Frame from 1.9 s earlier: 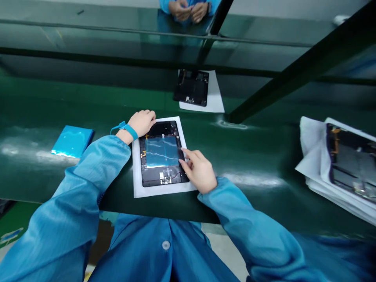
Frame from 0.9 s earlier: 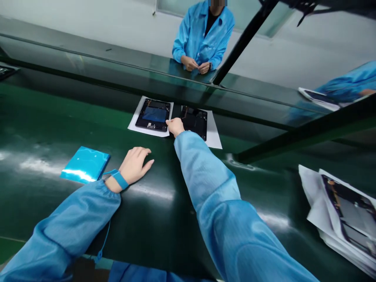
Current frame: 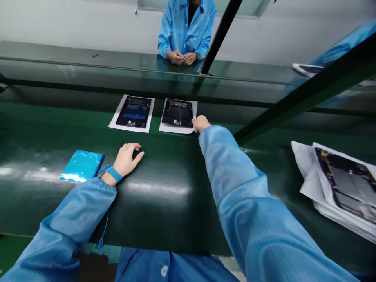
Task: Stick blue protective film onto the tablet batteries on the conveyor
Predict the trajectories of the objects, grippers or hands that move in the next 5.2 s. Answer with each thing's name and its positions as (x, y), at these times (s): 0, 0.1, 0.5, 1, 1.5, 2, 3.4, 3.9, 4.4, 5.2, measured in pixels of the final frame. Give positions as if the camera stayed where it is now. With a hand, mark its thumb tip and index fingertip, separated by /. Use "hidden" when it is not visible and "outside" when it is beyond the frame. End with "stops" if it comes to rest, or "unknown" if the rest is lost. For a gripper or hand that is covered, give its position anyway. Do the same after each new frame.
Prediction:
open black tablet on white sheet: (178, 114) (177, 114) (175, 149) (173, 162) (171, 172) stops
translucent blue film: hidden hidden hidden hidden hidden (88, 164) (157, 179) (123, 181) (83, 183) (171, 213)
pale blue backing sheet: hidden hidden hidden hidden hidden hidden (165, 178) outside hidden hidden
left hand: (143, 153)/(141, 148) (143, 146)/(141, 143) (158, 149)/(157, 153) (150, 181)/(150, 168) (128, 176)/(124, 166) (98, 160)/(88, 166) (146, 184)/(139, 193) unknown

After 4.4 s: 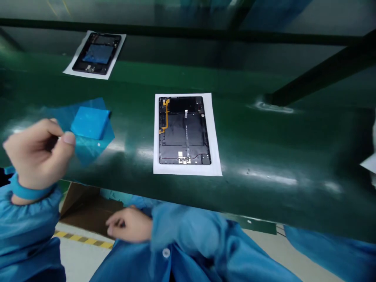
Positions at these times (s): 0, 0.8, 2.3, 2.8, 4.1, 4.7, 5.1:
open black tablet on white sheet: (184, 131) (184, 131) (192, 137) (195, 131) stops
translucent blue film: (82, 132) (183, 169) (196, 130) (200, 132) stops
left hand: (86, 144)/(71, 151) (171, 166)/(171, 157) (173, 170)/(167, 171) (173, 152)/(171, 152) stops
right hand: (109, 228)/(108, 229) (192, 175)/(194, 186) (212, 131)/(215, 136) (215, 136)/(220, 137) (214, 136)/(218, 137) stops

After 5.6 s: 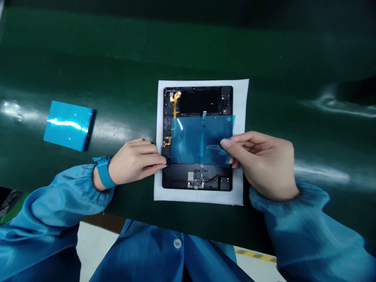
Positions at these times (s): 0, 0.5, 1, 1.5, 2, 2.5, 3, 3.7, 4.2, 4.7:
open black tablet on white sheet: (197, 139) (177, 138) stops
translucent blue film: (201, 140) (197, 142) (187, 136) (176, 133) stops
left hand: (164, 164)/(164, 163) (165, 157)/(168, 148) (181, 137)/(197, 130) (178, 127)/(186, 116) (182, 106)/(194, 104) (179, 101)/(185, 99) (147, 123)/(149, 114) (151, 126)/(154, 118) (151, 125)/(154, 118) (148, 124)/(150, 115)
right hand: (219, 143)/(224, 143) (227, 135)/(233, 133) (230, 117)/(223, 127) (220, 116)/(210, 124) (210, 123)/(207, 127) (207, 118)/(202, 126) (178, 159)/(174, 140) (165, 156)/(165, 129) (171, 172)/(172, 141) (179, 142)/(190, 118)

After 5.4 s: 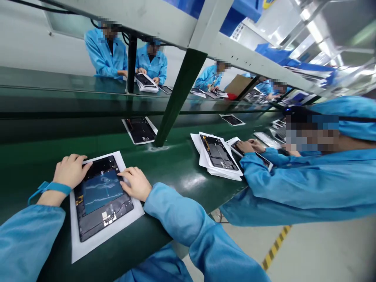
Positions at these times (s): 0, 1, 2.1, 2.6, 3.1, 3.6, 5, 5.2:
open black tablet on white sheet: (102, 196) (90, 187) (73, 137) (67, 138) (8, 149) stops
open black tablet on white sheet: (140, 129) (140, 129) (122, 134) (121, 134) (107, 140) (97, 156) (117, 193) (117, 193)
translucent blue film: (102, 191) (94, 185) (74, 137) (68, 138) (10, 149) stops
left hand: (91, 162)/(87, 158) (74, 153)/(74, 155) (67, 156)/(63, 154) (67, 157)/(63, 155) (85, 152)/(93, 156) (109, 157)/(115, 161) (8, 226)/outside outside
right hand: (121, 183)/(118, 174) (125, 185)/(127, 183) (124, 135)/(128, 131) (133, 135)/(138, 135) (123, 147)/(123, 150) (128, 161)/(129, 169) (140, 174)/(139, 172) (141, 175)/(139, 173)

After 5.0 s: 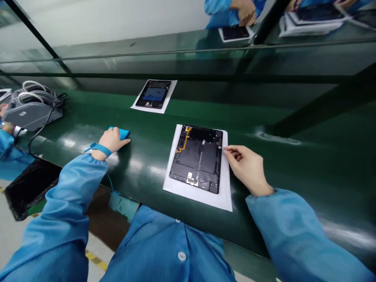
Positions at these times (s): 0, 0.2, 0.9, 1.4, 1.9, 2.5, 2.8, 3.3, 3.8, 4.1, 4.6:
translucent blue film: (120, 134) (118, 138) (140, 146) (171, 156) (153, 121) (132, 125) (161, 159) (173, 182) (203, 157) (209, 141) (203, 153)
pale blue backing sheet: hidden hidden hidden hidden (208, 138) (117, 199) hidden hidden hidden hidden hidden
right hand: (225, 152)/(224, 150) (225, 153)/(223, 151) (197, 150)/(196, 142) (170, 170)/(172, 154) (210, 154)/(215, 157) (108, 212)/(111, 210) (147, 205)/(151, 179) (184, 187)/(173, 174) (222, 161)/(226, 168) (224, 148)/(230, 154) (217, 154)/(221, 160)

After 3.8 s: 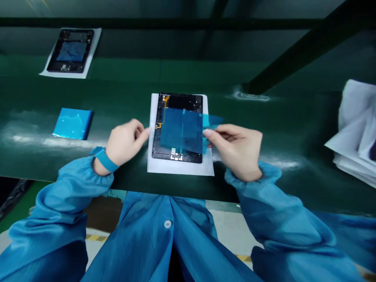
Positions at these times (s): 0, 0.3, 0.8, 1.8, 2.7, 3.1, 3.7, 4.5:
translucent blue film: (183, 131) (187, 111) (182, 126) (182, 133) stops
left hand: (152, 132)/(145, 133) (156, 145)/(152, 148) (155, 151)/(148, 156) (158, 150)/(158, 153) stops
right hand: (203, 132)/(206, 137) (204, 116)/(209, 122) (197, 124)/(200, 130) (195, 130)/(200, 132) stops

